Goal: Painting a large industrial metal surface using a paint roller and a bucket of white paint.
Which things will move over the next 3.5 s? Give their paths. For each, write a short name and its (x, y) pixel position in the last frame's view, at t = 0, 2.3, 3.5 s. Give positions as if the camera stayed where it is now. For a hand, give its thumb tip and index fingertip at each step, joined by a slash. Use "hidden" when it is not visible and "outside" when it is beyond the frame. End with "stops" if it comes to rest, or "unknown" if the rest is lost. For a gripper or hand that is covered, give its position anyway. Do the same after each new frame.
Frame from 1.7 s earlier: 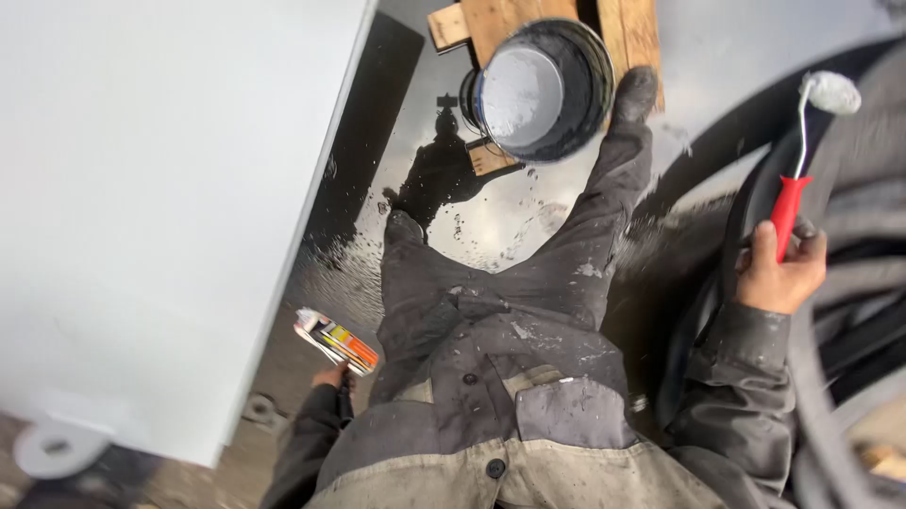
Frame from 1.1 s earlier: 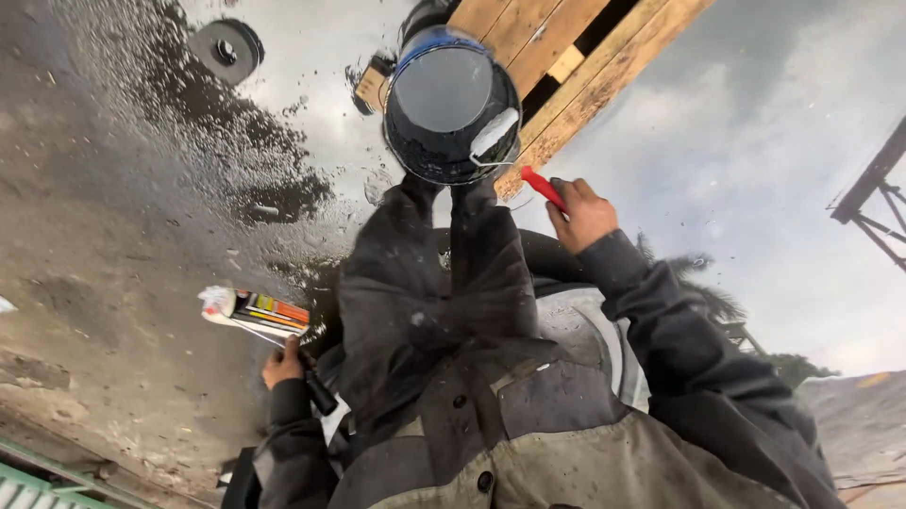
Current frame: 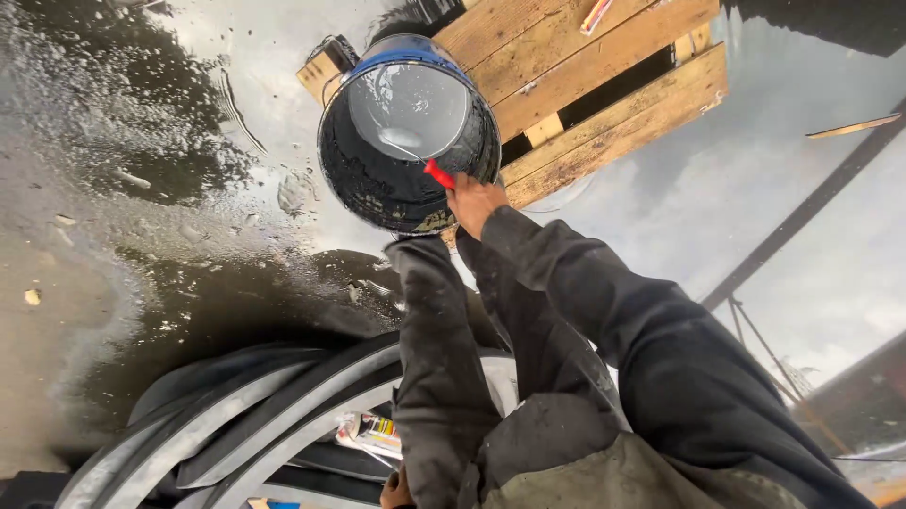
small red-handled paint roller: (429, 165) (493, 190) outside
large black-handled roller in wrapper: (371, 437) (494, 415) (396, 299)
left hand: (398, 439)/(396, 439) (526, 419)/(531, 423) (431, 321)/(443, 339)
right hand: (450, 195)/(464, 189) (544, 206)/(527, 192) outside

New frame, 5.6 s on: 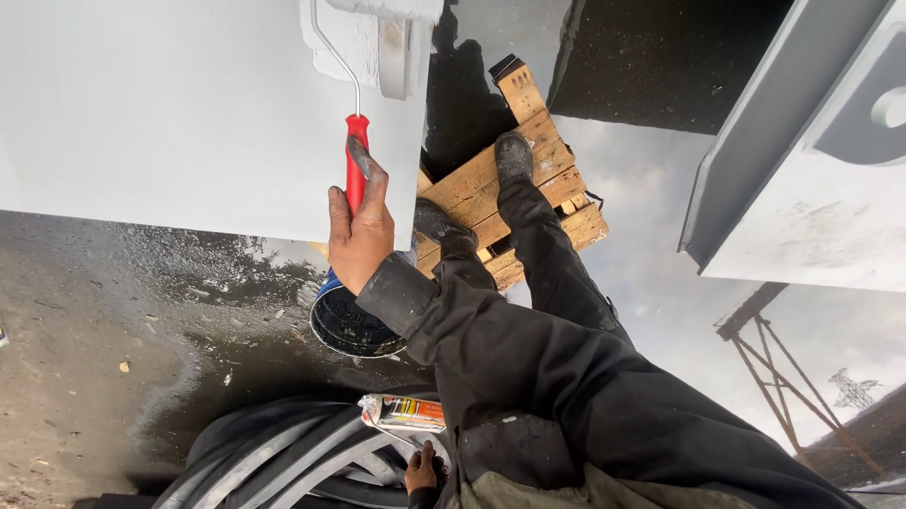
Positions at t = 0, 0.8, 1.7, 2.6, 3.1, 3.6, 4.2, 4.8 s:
small red-handled paint roller: (357, 124) (381, 183) (521, 87) (480, 96) (471, 140) (445, 187) (439, 194) (467, 135)
large black-handled roller in wrapper: hidden (370, 413) (363, 401) (387, 402) (381, 407) (378, 403) (372, 396) (388, 395)
right hand: (333, 192)/(361, 149) (361, 235)/(388, 207) (512, 154)/(494, 121) (489, 111)/(467, 137) (476, 175)/(460, 198) (449, 223)/(455, 202) (444, 221)/(453, 192) (478, 179)/(484, 152)

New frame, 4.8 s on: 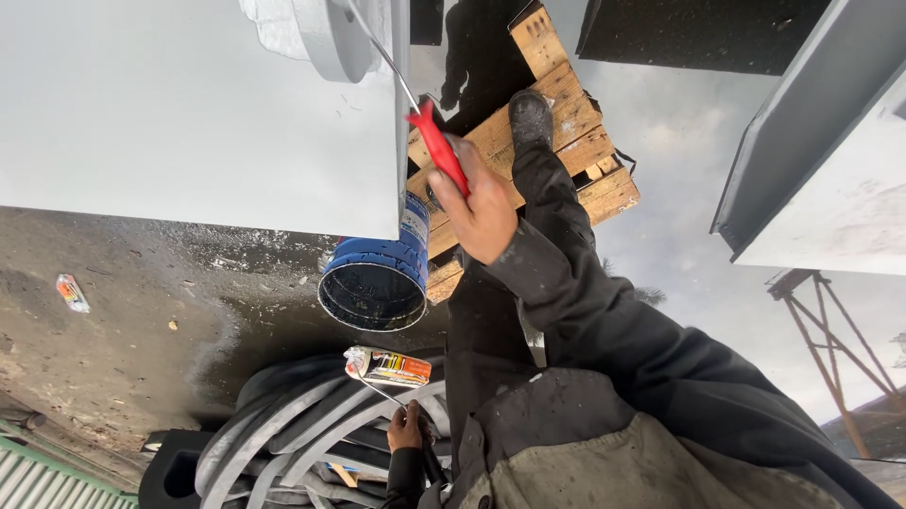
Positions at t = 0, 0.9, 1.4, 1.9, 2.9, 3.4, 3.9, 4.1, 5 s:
small red-handled paint roller: (422, 117) (389, 116) (343, 110) (343, 146) (261, 165) (49, 83) (145, 72) (165, 40) (170, 159)
large black-handled roller in wrapper: (388, 372) (321, 342) (325, 346) (317, 345) (315, 351) (325, 360) (383, 369) (382, 370) (369, 371)
left hand: (414, 400)/(420, 411) (355, 370)/(361, 383) (358, 371)/(364, 383) (349, 372)/(355, 383) (346, 370)/(354, 381) (357, 375)/(365, 387) (412, 386)/(422, 398) (409, 386)/(419, 397) (396, 388)/(405, 400)
right hand: (436, 170)/(446, 135) (390, 160)/(384, 173) (354, 157)/(350, 182) (346, 190)/(344, 196) (268, 215)/(293, 205) (54, 182)/(102, 108) (156, 92)/(134, 77) (173, 57)/(145, 34) (184, 187)/(163, 168)

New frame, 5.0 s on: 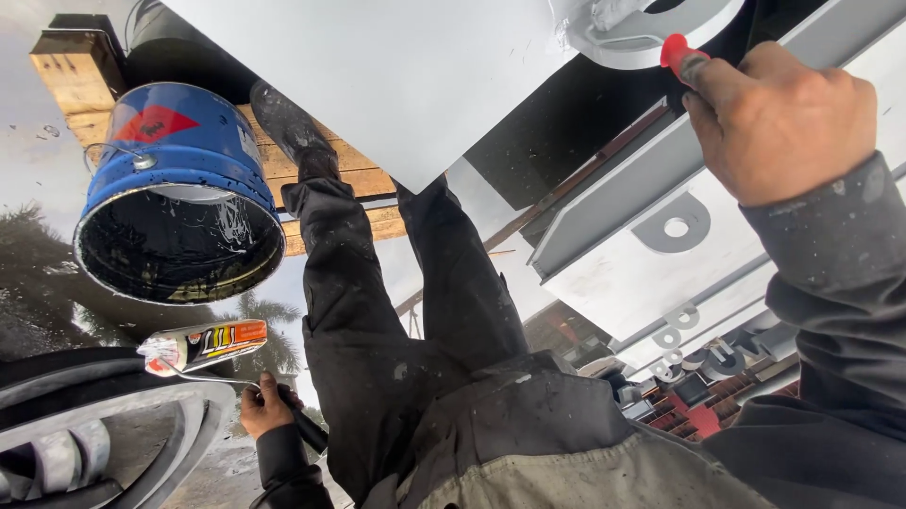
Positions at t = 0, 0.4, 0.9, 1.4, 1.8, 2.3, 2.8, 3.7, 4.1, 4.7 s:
small red-handled paint roller: (674, 51) (679, 74) (627, 55) (751, 96) outside (885, 14) outside (840, 103) (798, 47) (679, 34)
large black-handled roller in wrapper: (207, 351) (205, 348) (212, 353) (234, 352) (283, 340) (299, 341) (288, 346) (335, 336) (352, 347) (351, 348)
left hand: (265, 373)/(271, 389) (260, 371)/(266, 384) (271, 372)/(278, 388) (297, 369)/(307, 384) (337, 355)/(345, 372) (350, 358)/(356, 374) (341, 363)/(343, 379) (383, 357)/(387, 372) (396, 359)/(399, 371) (396, 359)/(404, 373)
right hand: (695, 94)/(702, 67) (689, 121)/(690, 80) (662, 103)/(660, 71) (794, 153)/(795, 115) (803, 18)/outside outside outside (880, 159)/(896, 119) (875, 116)/(868, 102) (687, 127)/(714, 58)

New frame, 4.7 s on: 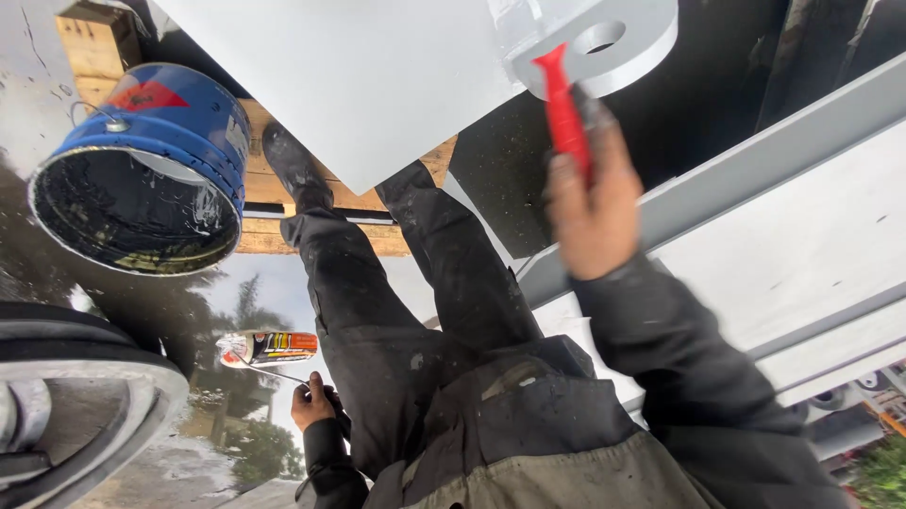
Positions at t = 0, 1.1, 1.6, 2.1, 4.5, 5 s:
small red-handled paint roller: (551, 62) (426, 107) (435, 146) (419, 194) (620, 292) (618, 281)
large black-handled roller in wrapper: (268, 351) (18, 353) (32, 344) (67, 337) (585, 267) (586, 259)
left hand: (312, 372)/(319, 389) (107, 389)/(106, 397) (118, 385)/(117, 392) (161, 380)/(150, 382) (373, 6)/(365, 7) (469, 122)/(443, 137)
right hand: (561, 157)/(587, 92) (354, 156)/(410, 149) (378, 173)/(436, 165) (372, 234)/(417, 212) (565, 304)/(577, 299) (567, 296)/(580, 286)

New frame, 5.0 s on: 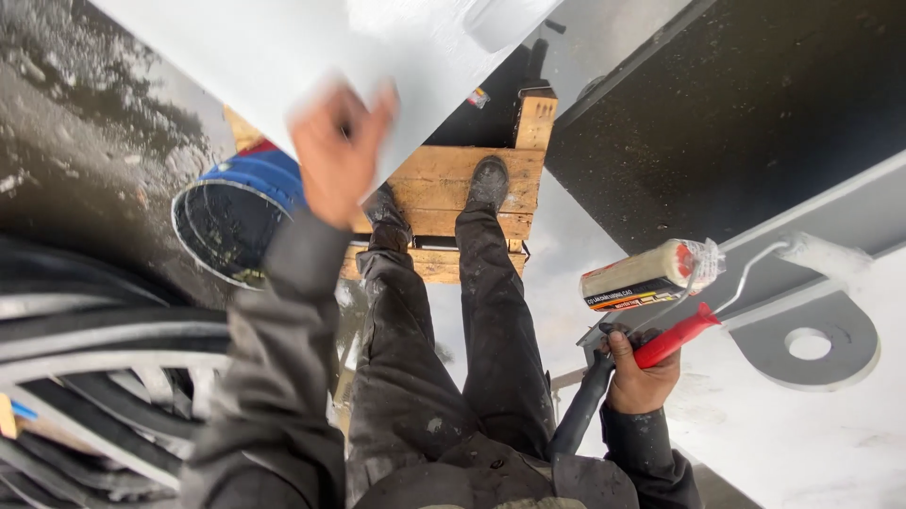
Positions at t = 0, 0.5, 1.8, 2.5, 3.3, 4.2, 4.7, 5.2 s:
small red-handled paint roller: (706, 315) (688, 282) (683, 274) (716, 267) (709, 86) (716, 64) (591, 17) (745, 78)
large black-handled roller in wrapper: (650, 280) (653, 241) (642, 241) (675, 226) (470, 233) (417, 257) stops
left hand: (397, 99)/(374, 122) (557, 307)/(551, 267) outside (584, 126)/(574, 124) (483, 290)/(482, 294) (431, 306)/(431, 314) stops
right hand: (618, 332)/(642, 320) (602, 302)/(632, 288) (604, 287)/(640, 276) (625, 274)/(666, 264) (576, 91)/(622, 90) (603, 58)/(642, 54) outside (657, 108)/(684, 96)

